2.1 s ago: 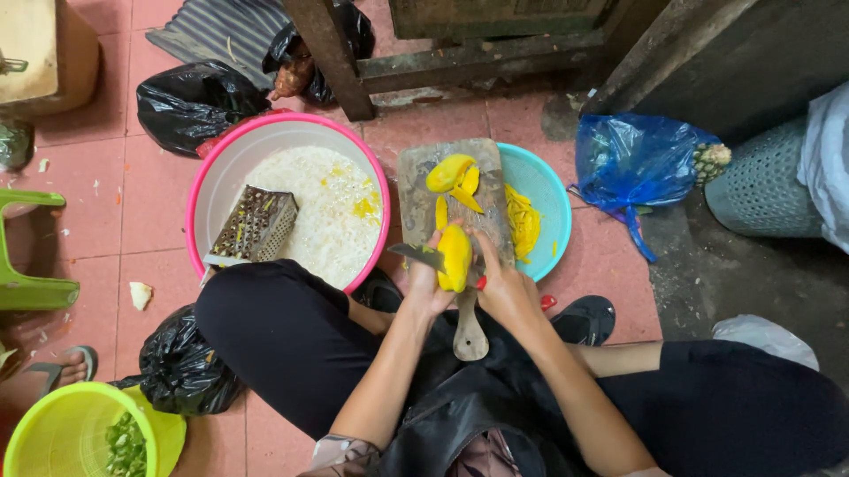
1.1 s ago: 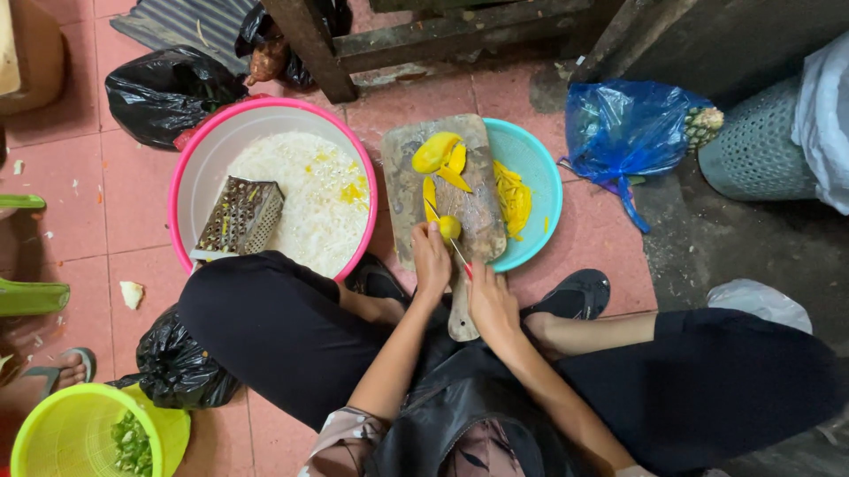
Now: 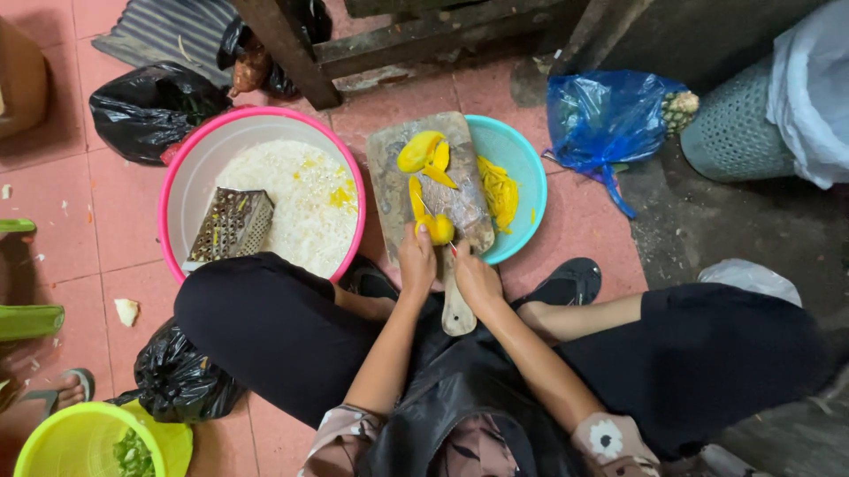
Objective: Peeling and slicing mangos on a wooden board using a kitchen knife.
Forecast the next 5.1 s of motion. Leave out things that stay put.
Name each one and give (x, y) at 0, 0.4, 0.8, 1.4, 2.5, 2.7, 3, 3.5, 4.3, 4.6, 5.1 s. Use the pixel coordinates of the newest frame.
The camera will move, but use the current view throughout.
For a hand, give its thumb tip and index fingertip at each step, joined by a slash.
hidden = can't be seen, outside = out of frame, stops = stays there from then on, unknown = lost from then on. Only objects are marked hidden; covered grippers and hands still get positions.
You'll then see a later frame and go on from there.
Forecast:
red-handled kitchen knife: (452, 246) (469, 264) (475, 249) (485, 198) (448, 253) (445, 254) (442, 261) (447, 263) (447, 248) (444, 240) (485, 242)
peeled yellow mango: (436, 229) (429, 240) (435, 243) (433, 240) (435, 204) (435, 205) (439, 214) (435, 220) (453, 230) (449, 233) (433, 232)
large oval mango slice: hidden (473, 219) (473, 219) (453, 202) hidden hidden hidden (430, 181) stops
left hand: (420, 229)/(425, 229) (410, 229)/(422, 235) (441, 249)/(429, 229) (425, 215)/(436, 216) (402, 184)/(425, 168) (404, 185)/(426, 168) (414, 189)/(432, 176) (410, 192)/(433, 181) (429, 199)/(455, 188) (428, 201)/(453, 190) (406, 193)/(447, 187)
right hand: (461, 262)/(465, 257) (477, 282)/(486, 277) (473, 275)/(484, 267) (468, 210)/(479, 205) (458, 279)/(465, 226) (455, 280)/(463, 224) (448, 280)/(458, 219) (448, 284)/(471, 214) (482, 255)/(484, 203) (476, 252)/(480, 197) (482, 263)/(485, 217)

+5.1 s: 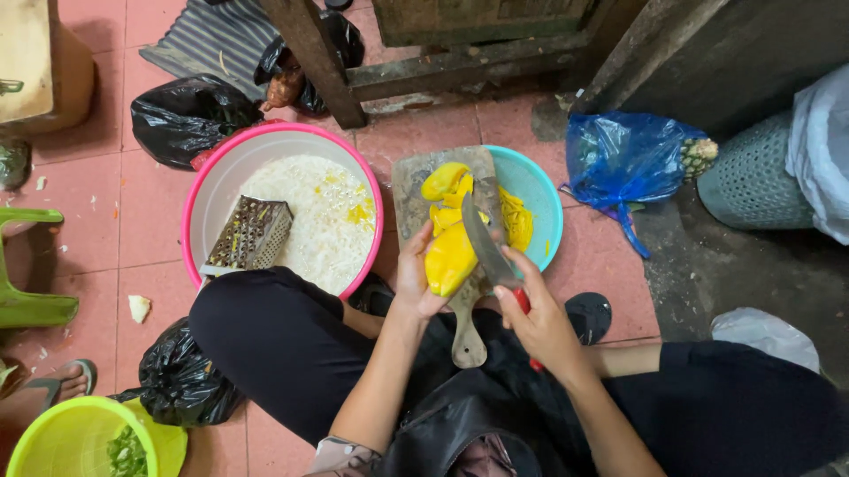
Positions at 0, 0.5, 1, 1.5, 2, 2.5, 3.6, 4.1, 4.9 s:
red-handled kitchen knife: (503, 273) (503, 278) (507, 275) (474, 253) (483, 222) (526, 252) (502, 268) (507, 258) (463, 280)
peeled yellow mango: (451, 258) (466, 267) (475, 271) (446, 246) (436, 250) (436, 253) (404, 252) (424, 239) (449, 236)
left hand: (428, 218)/(468, 215) (458, 232)/(490, 223) (469, 240)/(490, 239) (431, 227)/(447, 224) (420, 234)/(433, 224) (422, 233)/(449, 214) (386, 225)/(413, 221) (403, 213)/(435, 197) (430, 218)/(455, 208)
right hand: (498, 293)/(504, 249) (493, 300)/(503, 262) (498, 293)/(508, 253) (468, 243)/(466, 238) (470, 225)/(476, 230) (518, 255)/(530, 247) (495, 282)/(514, 255) (498, 277)/(517, 249) (465, 299)/(476, 256)

